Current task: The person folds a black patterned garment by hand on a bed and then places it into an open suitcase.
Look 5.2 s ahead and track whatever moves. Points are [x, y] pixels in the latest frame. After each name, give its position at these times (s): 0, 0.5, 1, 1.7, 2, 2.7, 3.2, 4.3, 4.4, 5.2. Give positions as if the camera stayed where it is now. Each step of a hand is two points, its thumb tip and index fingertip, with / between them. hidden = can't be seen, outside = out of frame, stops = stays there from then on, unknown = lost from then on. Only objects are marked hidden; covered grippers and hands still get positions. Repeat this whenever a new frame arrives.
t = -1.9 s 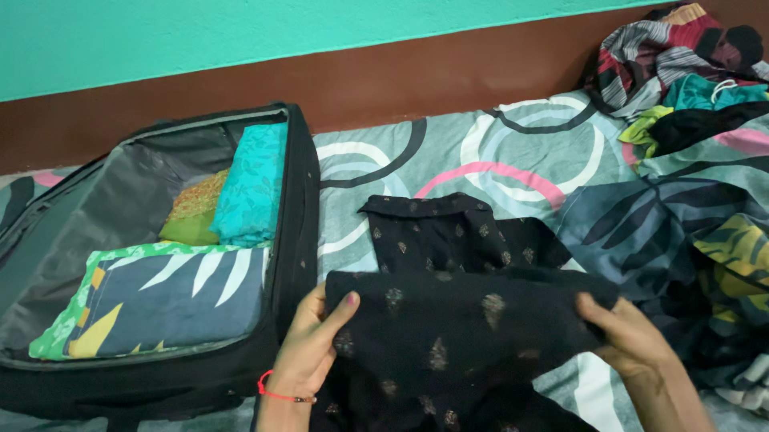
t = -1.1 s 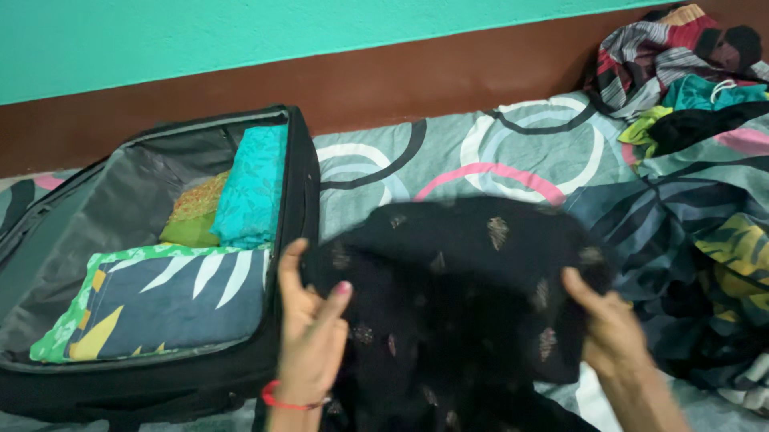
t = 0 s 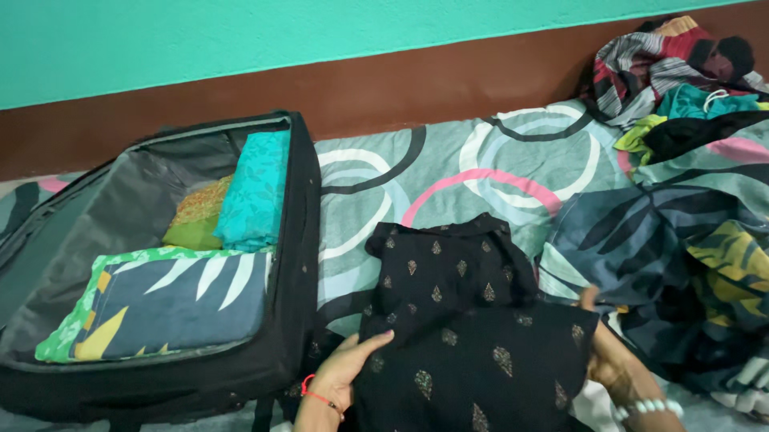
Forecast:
black garment with gold leaf pattern: [466, 336] [475, 333] [481, 341] [476, 342] [466, 343] [471, 333] [475, 341] [425, 288] [426, 283] [455, 285]
left hand: [388, 335]/[395, 337] [398, 333]/[401, 324] [393, 330]/[418, 338] [393, 314]/[408, 333] [393, 312]/[410, 320] [361, 288]/[371, 280] [396, 329]/[398, 307] [404, 347]/[349, 324] [412, 332]/[371, 305] [363, 359]/[345, 350]
right hand: [592, 294]/[555, 320] [557, 295]/[542, 297] [552, 309]/[539, 329] [540, 302]/[533, 322] [521, 300]/[513, 317] [554, 280]/[545, 293] [545, 285]/[535, 301] [478, 341]/[483, 332] [480, 326]/[477, 331] [446, 393]/[438, 367]

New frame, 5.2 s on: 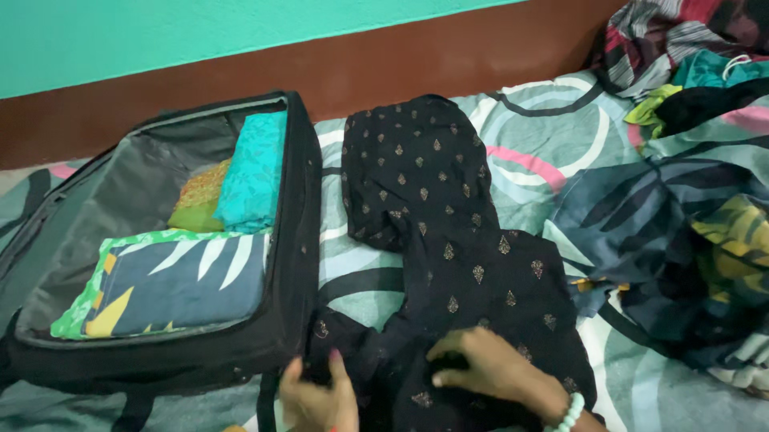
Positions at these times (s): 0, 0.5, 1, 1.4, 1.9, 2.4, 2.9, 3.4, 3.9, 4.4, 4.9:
black garment with gold leaf pattern: [451, 274] [436, 264] [438, 244] [440, 247] [427, 270] [425, 266] [430, 261] [429, 250] [428, 243] stops
left hand: [359, 347]/[343, 338] [401, 277]/[387, 275] [415, 290]/[389, 269] [428, 283]/[418, 276] [379, 414]/[366, 395] [382, 383]/[372, 382] [384, 315]/[336, 287] [382, 255]/[365, 252] [441, 204]/[424, 201] [442, 220]/[439, 214] [465, 236]/[444, 225]
right hand: [440, 381]/[433, 355] [499, 399]/[461, 347] [485, 287]/[494, 304] [480, 287]/[481, 305] outside/[509, 420] outside/[504, 431] [474, 310]/[488, 301] [468, 325]/[477, 303] [469, 321]/[473, 305] [466, 317]/[476, 306] [471, 321]/[469, 303]

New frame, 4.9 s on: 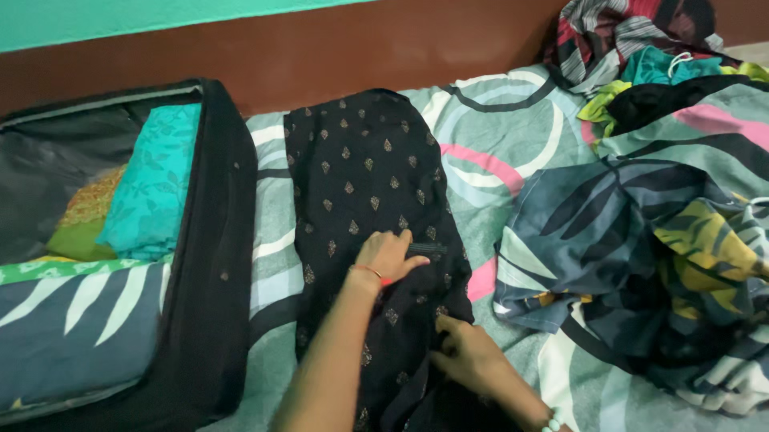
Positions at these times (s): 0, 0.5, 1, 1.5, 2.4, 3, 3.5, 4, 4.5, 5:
black garment with gold leaf pattern: [382, 266] [386, 268] [392, 296] [392, 316] [401, 285] [401, 291] [405, 290] [390, 259] [401, 272] [399, 270]
left hand: [429, 258]/[406, 244] [384, 236]/[367, 192] outside outside/[480, 422] [374, 362]/[338, 337] [364, 397]/[331, 368] [291, 385]/[333, 336] [332, 365]/[320, 344] [330, 347]/[328, 344] [338, 356]/[291, 348]
right hand: [437, 360]/[435, 337] [464, 333]/[471, 297] [469, 392]/[488, 348] outside [540, 303]/[525, 306] [513, 337]/[491, 303] [537, 368]/[478, 314] [508, 369]/[496, 335] [505, 330]/[511, 333] [499, 320]/[509, 283]

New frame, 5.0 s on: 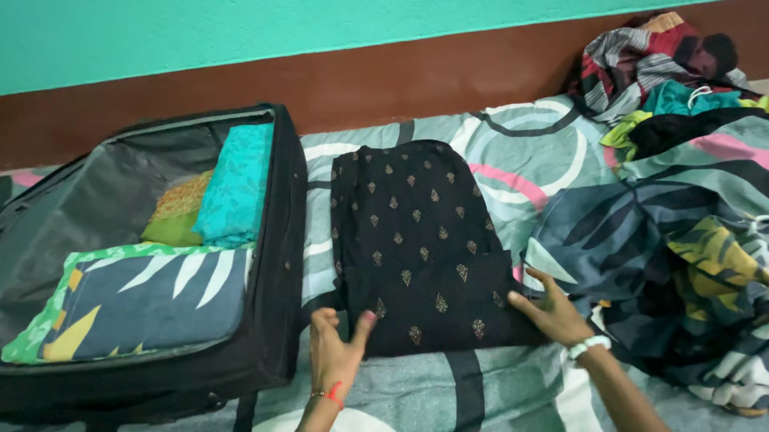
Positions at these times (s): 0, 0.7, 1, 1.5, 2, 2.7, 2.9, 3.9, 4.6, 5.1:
black garment with gold leaf pattern: [423, 254] [423, 262] [427, 283] [426, 282] [431, 276] [419, 278] [419, 277] [419, 278] [441, 335] [432, 322]
left hand: [370, 321]/[331, 315] [334, 348]/[338, 328] [319, 357]/[340, 309] [337, 356]/[376, 303] [364, 320]/[348, 328] [367, 331]/[333, 332] [361, 326]/[333, 330] [353, 306]/[335, 305] [368, 345]/[335, 363] [344, 295]/[338, 311]
right hand: [509, 301]/[519, 271] [526, 342]/[511, 339] [541, 314]/[529, 286] [543, 327]/[497, 289] [531, 306]/[527, 286] [510, 299]/[522, 270] [516, 299]/[521, 273] [511, 289]/[515, 270] [522, 317]/[543, 318] [515, 281]/[510, 286]

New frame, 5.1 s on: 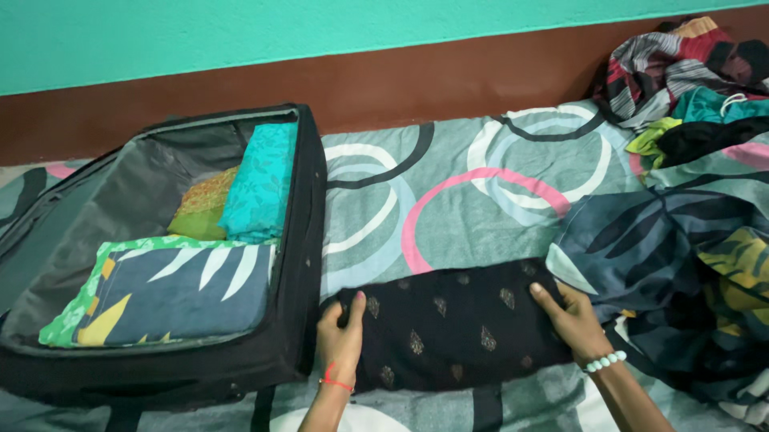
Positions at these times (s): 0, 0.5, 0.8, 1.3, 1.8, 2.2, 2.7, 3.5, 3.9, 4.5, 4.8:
black garment with gold leaf pattern: [447, 326] [439, 324] [440, 324] [441, 321] [454, 288] [493, 350] [463, 338] [456, 339] [463, 335] [467, 346] [470, 348]
left hand: [360, 295]/[354, 311] [366, 307]/[337, 306] [355, 299]/[322, 302] [379, 368]/[410, 372] [354, 316]/[383, 301] [407, 380]/[411, 355] [361, 364]/[389, 326] [382, 341]/[387, 309] [358, 331]/[362, 313] [368, 419]/[367, 396] [365, 313]/[363, 314]
right hand: [534, 288]/[527, 294] [529, 299]/[544, 281] [507, 316]/[509, 345] [515, 306]/[497, 330] [521, 325]/[513, 296] [561, 307]/[540, 284] [577, 277]/[562, 272] [530, 344]/[521, 315] [583, 299]/[572, 283] [586, 390]/[583, 374] [543, 308]/[557, 299]

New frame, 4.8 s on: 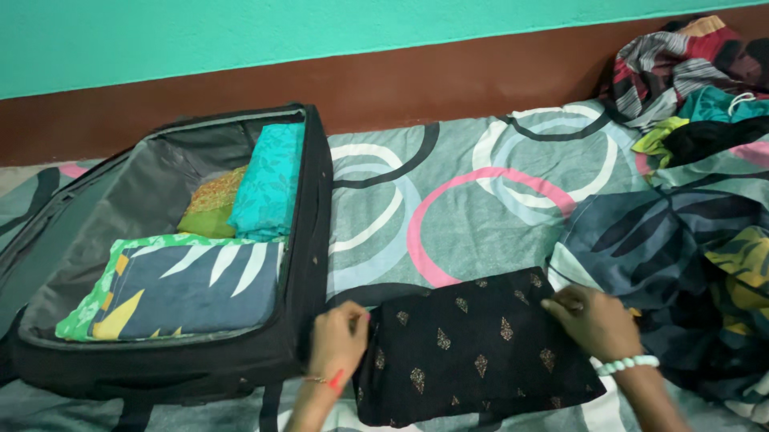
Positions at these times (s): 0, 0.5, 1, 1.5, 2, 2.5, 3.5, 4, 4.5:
black garment with gold leaf pattern: [471, 348] [463, 350] [462, 348] [475, 351] [473, 355] [459, 352] [462, 338] [464, 323] [464, 334]
left hand: [366, 314]/[364, 315] [382, 311]/[378, 322] [366, 316]/[345, 320] [395, 420]/[380, 380] [473, 398]/[431, 312] [463, 420]/[441, 320] [425, 383]/[431, 322] [408, 346]/[415, 306] [413, 378]/[431, 309]
right hand: [544, 308]/[558, 299] [538, 291]/[535, 280] [537, 292]/[550, 273] [547, 341]/[547, 290] [449, 357]/[442, 307] [511, 396]/[522, 304] [529, 378]/[494, 314] [519, 334]/[535, 276] [535, 367]/[541, 276]

